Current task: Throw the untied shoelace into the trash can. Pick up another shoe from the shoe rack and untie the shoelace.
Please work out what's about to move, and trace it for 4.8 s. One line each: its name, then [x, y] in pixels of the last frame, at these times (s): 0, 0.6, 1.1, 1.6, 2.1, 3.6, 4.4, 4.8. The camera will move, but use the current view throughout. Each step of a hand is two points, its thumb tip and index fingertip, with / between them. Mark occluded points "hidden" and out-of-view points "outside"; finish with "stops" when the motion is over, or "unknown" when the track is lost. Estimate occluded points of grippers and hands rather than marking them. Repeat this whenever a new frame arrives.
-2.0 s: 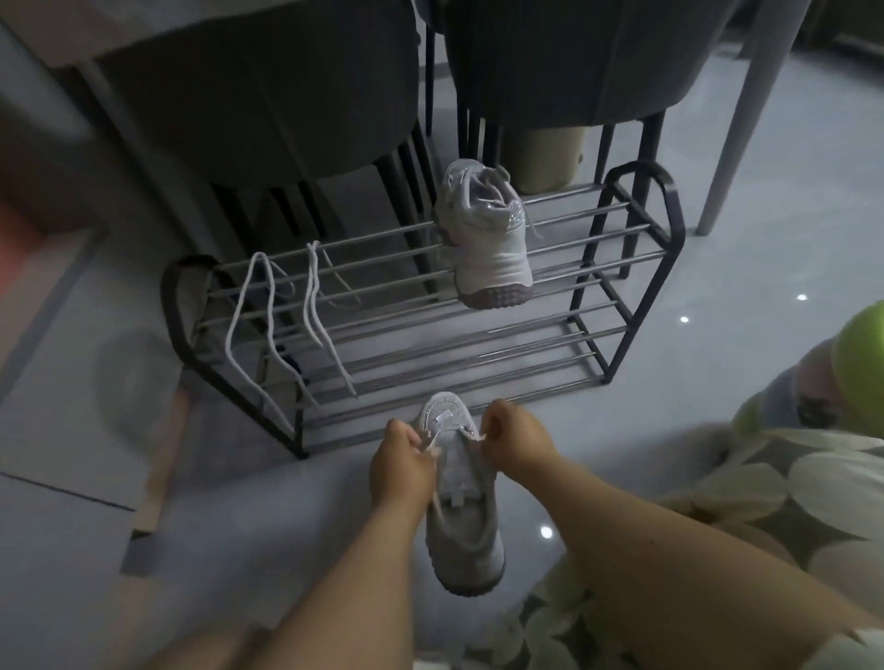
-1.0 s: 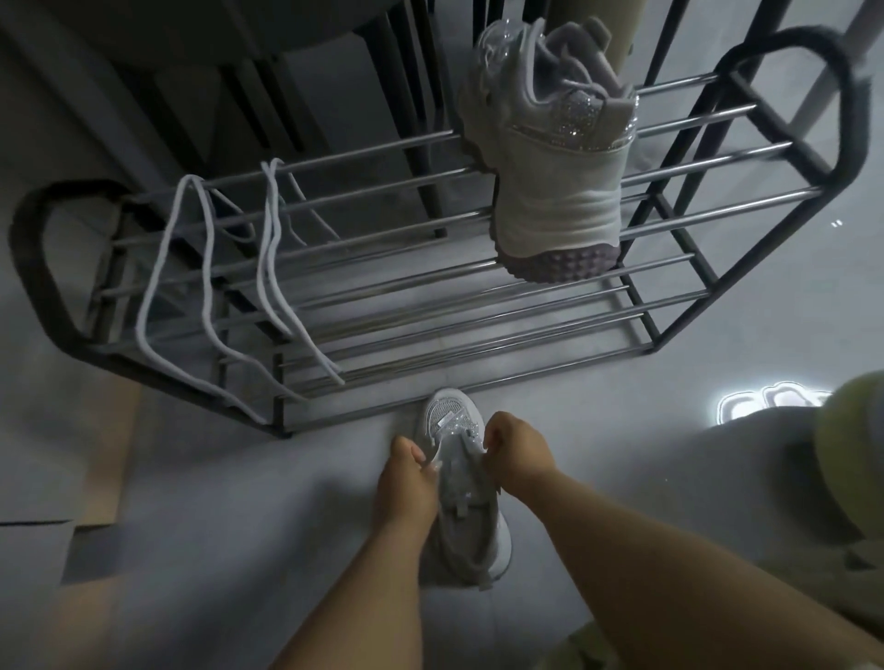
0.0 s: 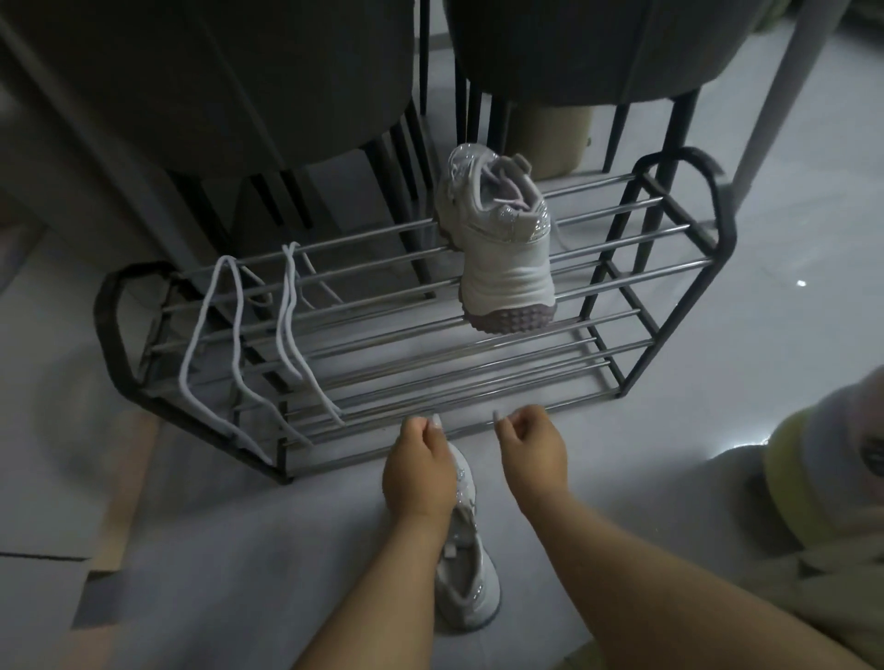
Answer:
white sneaker: [497, 238] [497, 238] [505, 241] [511, 243] [556, 450] outside outside outside
pale lilac shoelace: [503, 189] [503, 189] [494, 179] [501, 186] [536, 352] outside outside outside
left hand: [429, 416]/[433, 440] [459, 152]/[452, 183] [474, 165]/[452, 197] [465, 151]/[453, 185] [487, 306]/[447, 380] outside outside outside
right hand: [499, 411]/[507, 429] [583, 128]/[580, 157] [491, 158]/[520, 195] [521, 143]/[540, 190] [601, 307]/[598, 361] outside outside outside

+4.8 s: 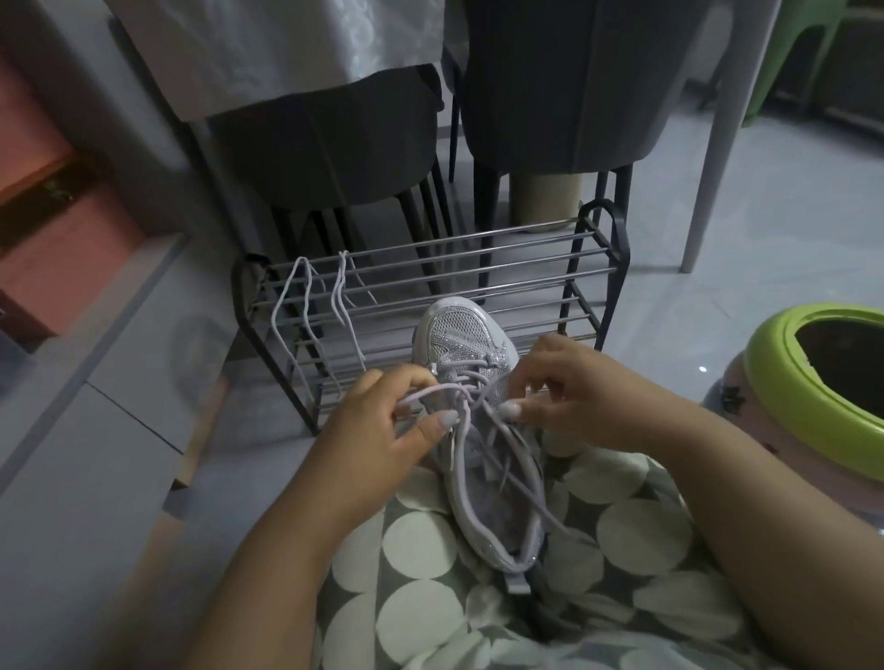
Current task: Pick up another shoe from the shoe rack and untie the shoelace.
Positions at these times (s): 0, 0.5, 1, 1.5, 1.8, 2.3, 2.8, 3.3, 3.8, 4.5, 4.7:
left hand: [453, 415]/[444, 403] [378, 369]/[379, 404] [465, 408]/[442, 428] [397, 354]/[412, 383] [390, 355]/[397, 391] [459, 396]/[448, 432] [458, 407]/[443, 435] [449, 392]/[443, 411] [421, 358]/[440, 395] [462, 408]/[460, 424] [447, 407]/[442, 426]
right hand: [504, 415]/[510, 406] [564, 307]/[575, 335] [492, 405]/[507, 400] [525, 334]/[525, 358] [531, 323]/[544, 353] [496, 371]/[520, 381] [507, 400]/[535, 433] [515, 378]/[539, 391] [472, 375]/[490, 389] [482, 414]/[519, 406] [510, 395]/[515, 386]

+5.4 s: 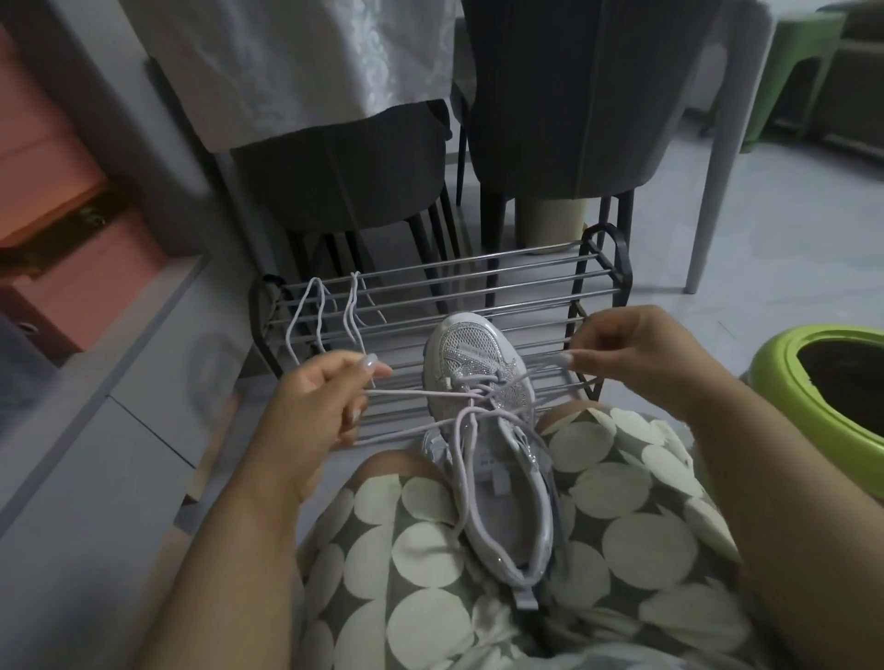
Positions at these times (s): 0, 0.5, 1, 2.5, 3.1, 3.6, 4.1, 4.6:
left hand: [373, 360]/[390, 380] [453, 410]/[455, 426] [329, 369]/[343, 376] [457, 386]/[441, 415] [464, 404]/[446, 437] [439, 373]/[447, 394] [457, 383]/[462, 394] [470, 413]/[469, 411]
right hand: [554, 362]/[573, 367] [495, 416]/[508, 411] [613, 303]/[598, 319] [489, 404]/[518, 412] [507, 374]/[532, 388] [485, 373]/[490, 383] [479, 391]/[483, 395] [480, 411]/[504, 406]

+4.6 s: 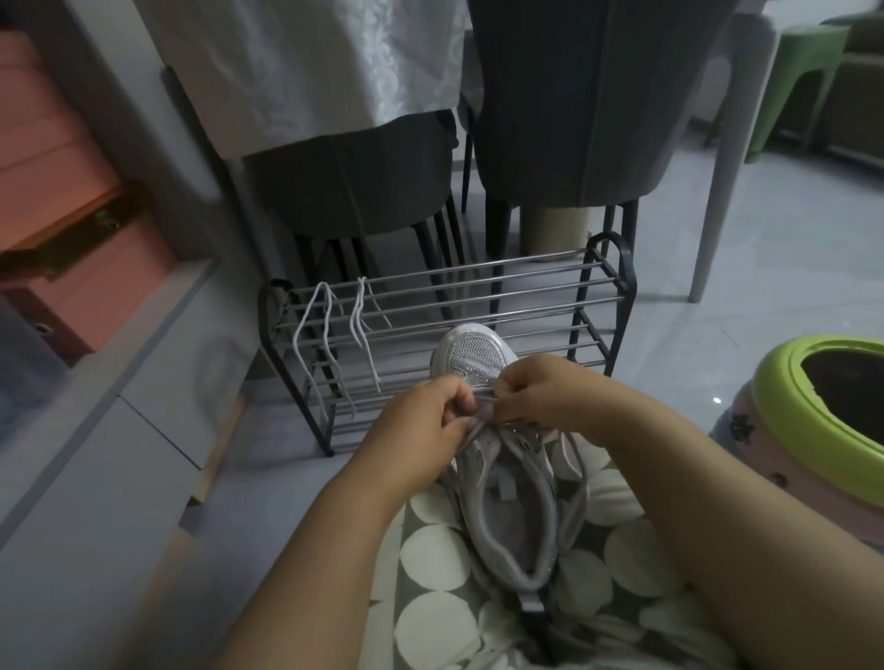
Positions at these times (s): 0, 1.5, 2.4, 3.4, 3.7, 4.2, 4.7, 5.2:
pale lilac shoelace: [482, 403] [480, 401] [470, 395] [471, 398] [453, 398] [480, 399] stops
left hand: [475, 418]/[475, 415] [394, 366]/[400, 377] [386, 355]/[399, 367] [432, 371]/[432, 402] [356, 337]/[368, 359] [470, 397]/[440, 428] [412, 360]/[407, 384] [422, 363]/[424, 387]
right hand: [485, 415]/[510, 410] [546, 368]/[563, 374] [575, 312]/[563, 339] [523, 357]/[537, 375] [594, 300]/[598, 323] [498, 401]/[528, 413] [525, 340]/[545, 371] [517, 360]/[535, 377]

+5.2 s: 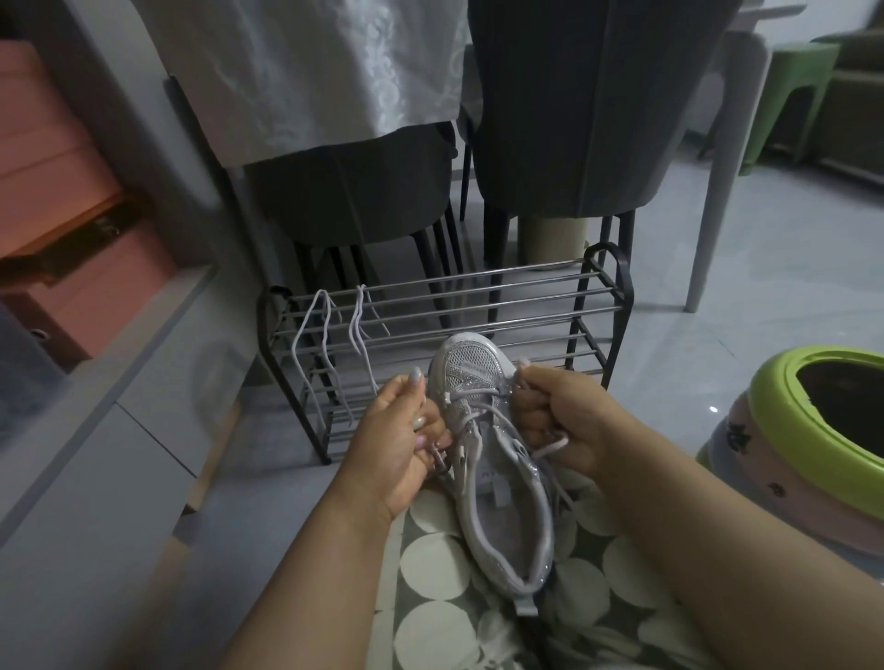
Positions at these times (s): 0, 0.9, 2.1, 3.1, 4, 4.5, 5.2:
pale lilac shoelace: [479, 409] [462, 323] [454, 266] [460, 314] [480, 329] [477, 310] [444, 290]
left hand: [422, 372]/[423, 396] [453, 232]/[462, 263] [436, 192]/[464, 214] [449, 273]/[472, 296] [467, 316]/[486, 351] [472, 309]/[493, 351] [337, 278]/[355, 288]
right hand: [516, 369]/[534, 387] [457, 355]/[455, 359] [446, 308]/[451, 336] [453, 326]/[453, 347] [474, 311]/[465, 320] [477, 306]/[474, 319] [564, 300]/[561, 300]

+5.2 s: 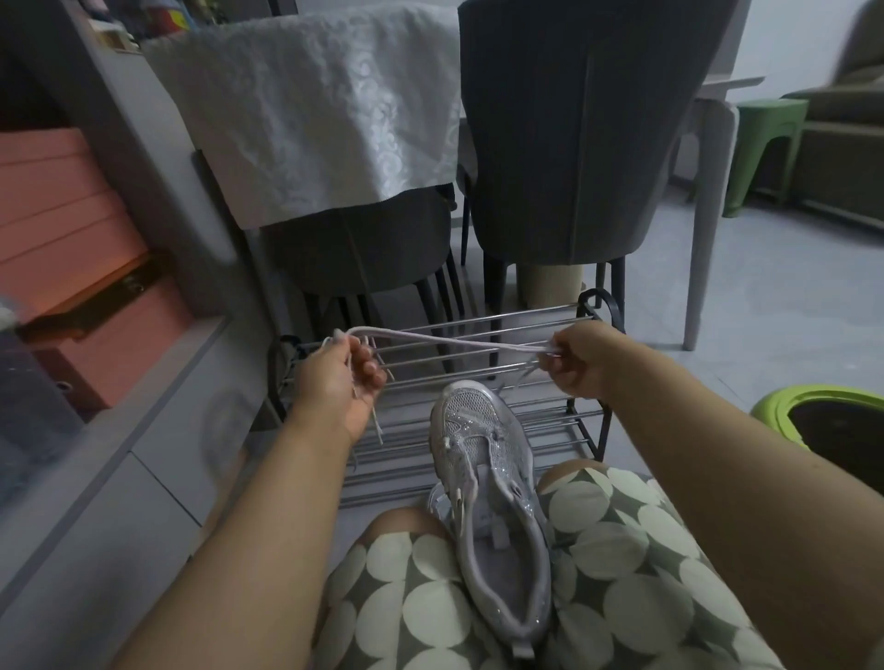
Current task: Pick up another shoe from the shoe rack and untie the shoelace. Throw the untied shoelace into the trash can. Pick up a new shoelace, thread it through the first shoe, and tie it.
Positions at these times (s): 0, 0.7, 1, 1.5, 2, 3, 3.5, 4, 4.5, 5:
pale lilac shoelace: [442, 341] [490, 363] [490, 392] [556, 371] [781, 365] hidden hidden hidden hidden hidden
white shoelace: [366, 367] [366, 367] [366, 367] [366, 367] [366, 367] [366, 367] [366, 367] [366, 367] [383, 359] [441, 286]
left hand: [344, 332]/[361, 342] [469, 334]/[489, 346] [484, 335]/[510, 360] [525, 322]/[556, 352] [602, 341]/[626, 366] [518, 333]/[541, 343] [379, 374]/[386, 374] [363, 399]/[369, 404] [385, 353]/[392, 360] [443, 252]/[451, 266]
right hand: [555, 348]/[552, 348] [510, 295]/[520, 325] [472, 352]/[474, 336] [570, 344]/[569, 353] [815, 329]/[820, 341] [610, 326]/[613, 336] [452, 346]/[461, 357] [446, 351]/[455, 362] [456, 344]/[463, 355] [455, 320]/[461, 335]

